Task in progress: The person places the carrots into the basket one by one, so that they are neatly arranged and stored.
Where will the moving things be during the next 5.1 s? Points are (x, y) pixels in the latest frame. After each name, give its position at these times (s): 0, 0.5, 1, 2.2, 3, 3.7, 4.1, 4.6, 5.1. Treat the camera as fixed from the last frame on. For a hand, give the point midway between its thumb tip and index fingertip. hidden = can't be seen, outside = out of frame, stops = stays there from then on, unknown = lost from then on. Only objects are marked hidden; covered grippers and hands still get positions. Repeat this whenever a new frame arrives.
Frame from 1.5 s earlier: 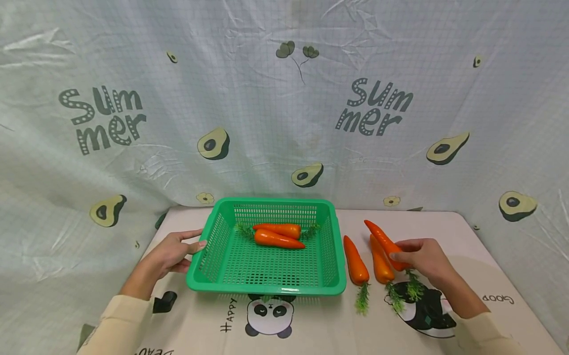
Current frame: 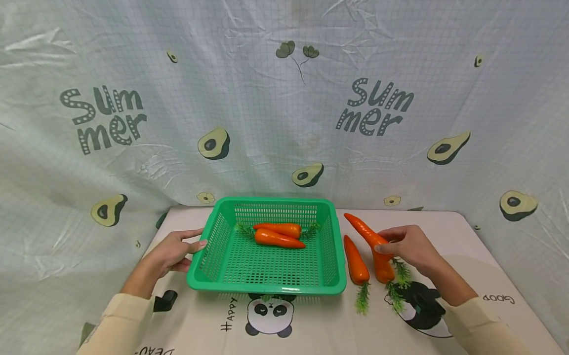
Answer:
red-orange toy carrot: (369, 235) (363, 232) (357, 231) (343, 232) (331, 229) (321, 232) (316, 230) (304, 232) (294, 234)
right hand: (372, 243) (366, 241) (359, 240) (345, 238) (334, 236) (324, 238) (319, 236) (308, 237) (298, 238)

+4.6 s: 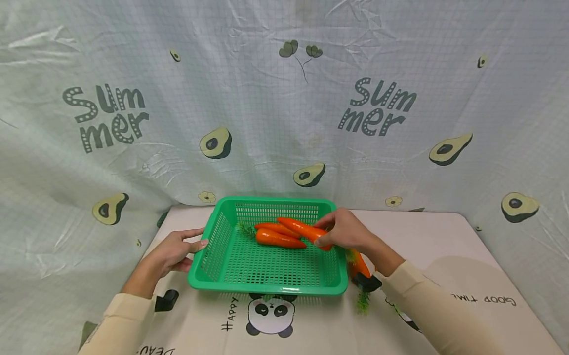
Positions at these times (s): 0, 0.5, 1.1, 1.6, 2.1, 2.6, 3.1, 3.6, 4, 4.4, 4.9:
red-orange toy carrot: (306, 232) (296, 234) (284, 237) (277, 238) (274, 239) (275, 241) (275, 242) (277, 243) (277, 243) (277, 244) (278, 250)
right hand: (310, 237) (300, 238) (289, 239) (284, 240) (280, 242) (280, 244) (280, 244) (282, 244) (283, 244) (283, 246) (288, 250)

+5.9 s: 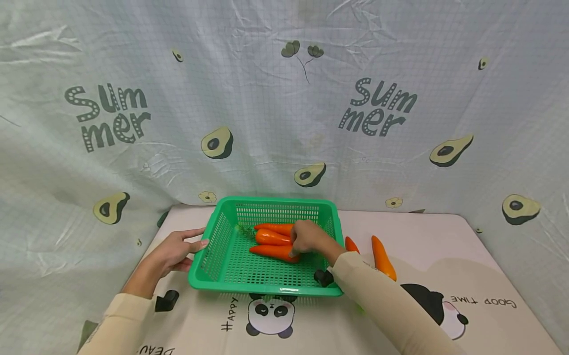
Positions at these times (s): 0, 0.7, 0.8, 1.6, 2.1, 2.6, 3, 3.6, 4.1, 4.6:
right hand: (290, 252) (295, 231) (300, 229) (331, 228) (353, 235) (371, 247) (379, 256) (377, 261) (376, 263) (377, 256)

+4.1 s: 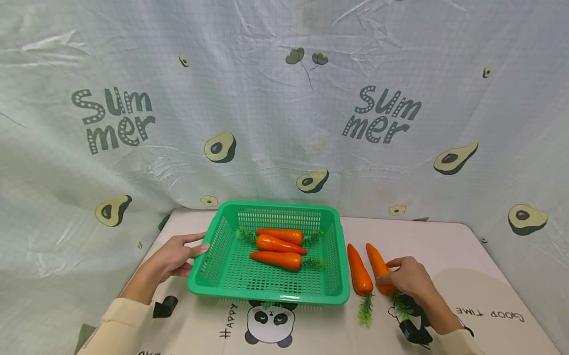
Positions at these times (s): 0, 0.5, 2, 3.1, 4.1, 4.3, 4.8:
light orange toy carrot: (380, 269) (383, 264) (345, 241) (317, 238) (303, 240) (298, 239) (290, 243)
right hand: (378, 273) (379, 266) (347, 246) (326, 247) (311, 248) (309, 250) (302, 252)

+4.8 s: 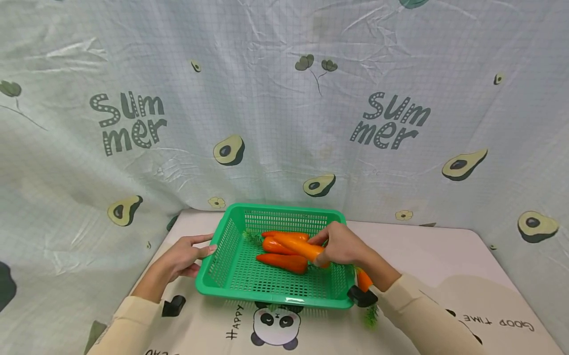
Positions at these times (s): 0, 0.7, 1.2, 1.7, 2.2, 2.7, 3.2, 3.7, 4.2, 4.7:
light orange toy carrot: (302, 248) (296, 253) (290, 256) (287, 260) (286, 261) (286, 262) (285, 263) (285, 265) (283, 269) (282, 273)
right hand: (308, 256) (301, 258) (297, 261) (294, 262) (292, 263) (291, 263) (290, 265) (290, 268) (290, 270) (292, 274)

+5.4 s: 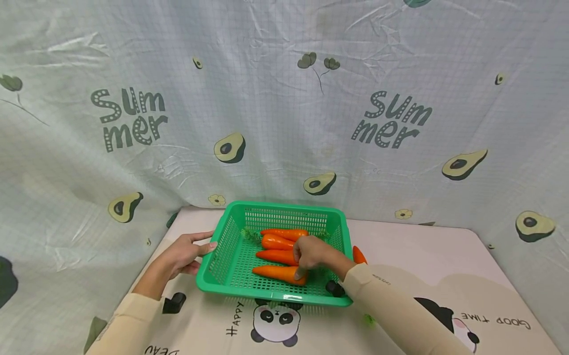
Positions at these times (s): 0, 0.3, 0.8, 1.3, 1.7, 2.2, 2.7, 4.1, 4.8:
orange toy carrot: (359, 255) (359, 255) (359, 255) (359, 255) (359, 255) (359, 255) (359, 255) (368, 272) (372, 268)
right hand: (293, 272) (293, 267) (302, 249) (333, 247) (353, 252) (363, 262) (363, 270) (363, 276) (367, 272)

